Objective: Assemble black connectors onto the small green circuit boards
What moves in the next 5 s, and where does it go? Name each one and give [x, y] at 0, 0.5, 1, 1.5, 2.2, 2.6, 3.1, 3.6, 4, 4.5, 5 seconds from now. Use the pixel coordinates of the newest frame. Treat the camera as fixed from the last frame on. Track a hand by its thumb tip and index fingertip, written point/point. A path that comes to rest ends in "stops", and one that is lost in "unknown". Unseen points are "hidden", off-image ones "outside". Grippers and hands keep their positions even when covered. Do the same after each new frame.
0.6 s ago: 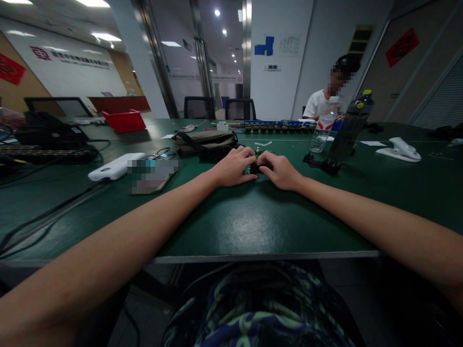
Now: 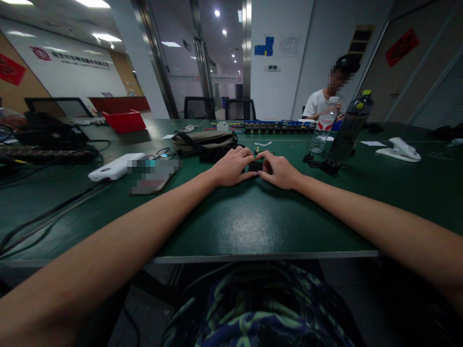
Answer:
left hand: [257, 175]/[255, 165] [258, 175]/[254, 166] [257, 176]/[253, 168] [252, 174]/[249, 173] [256, 177]/[254, 168] [257, 174]/[253, 167] stops
right hand: [259, 174]/[255, 163] [258, 176]/[256, 168] [258, 177]/[256, 170] [261, 175]/[259, 175] [261, 166]/[262, 171] [258, 175]/[255, 167] [257, 176]/[255, 168] stops

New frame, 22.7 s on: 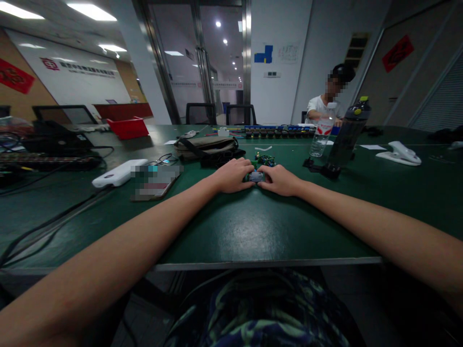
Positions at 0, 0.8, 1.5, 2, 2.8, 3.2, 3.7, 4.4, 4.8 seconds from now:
left hand: [253, 184]/[252, 176] [248, 180]/[251, 175] [247, 179]/[250, 174] [249, 175]/[251, 173] [247, 174]/[251, 171] [247, 174]/[250, 172] [247, 172]/[247, 173] [245, 169]/[247, 169] [245, 169]/[243, 171]
right hand: [259, 185]/[256, 177] [259, 185]/[256, 178] [259, 185]/[256, 177] [258, 186]/[254, 177] [257, 185]/[252, 176] [257, 186]/[253, 176] [257, 185]/[254, 176] [260, 176]/[259, 168] [260, 176]/[259, 168]

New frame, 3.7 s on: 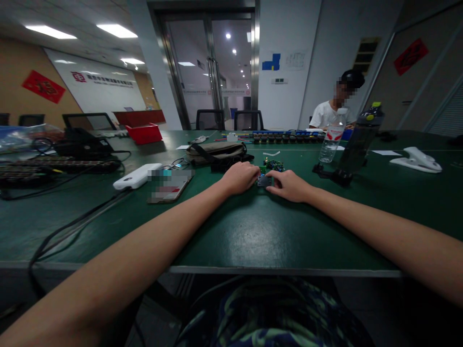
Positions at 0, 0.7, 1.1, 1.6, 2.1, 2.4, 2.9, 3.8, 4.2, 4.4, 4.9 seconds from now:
left hand: [256, 177]/[257, 177] [254, 174]/[256, 174] [255, 173]/[253, 176] [259, 172]/[256, 174] [266, 185]/[263, 177] [264, 186]/[263, 178] [264, 183]/[262, 178] [264, 186]/[262, 178] [264, 187]/[262, 180] stops
right hand: [266, 190]/[263, 181] [269, 180]/[268, 173] [269, 181]/[268, 173] [267, 186]/[265, 178] [267, 187]/[265, 179] [268, 186]/[266, 179] [270, 179]/[269, 180] [264, 189]/[266, 180] [265, 189]/[267, 181] [266, 191]/[268, 183] [267, 191]/[269, 185]

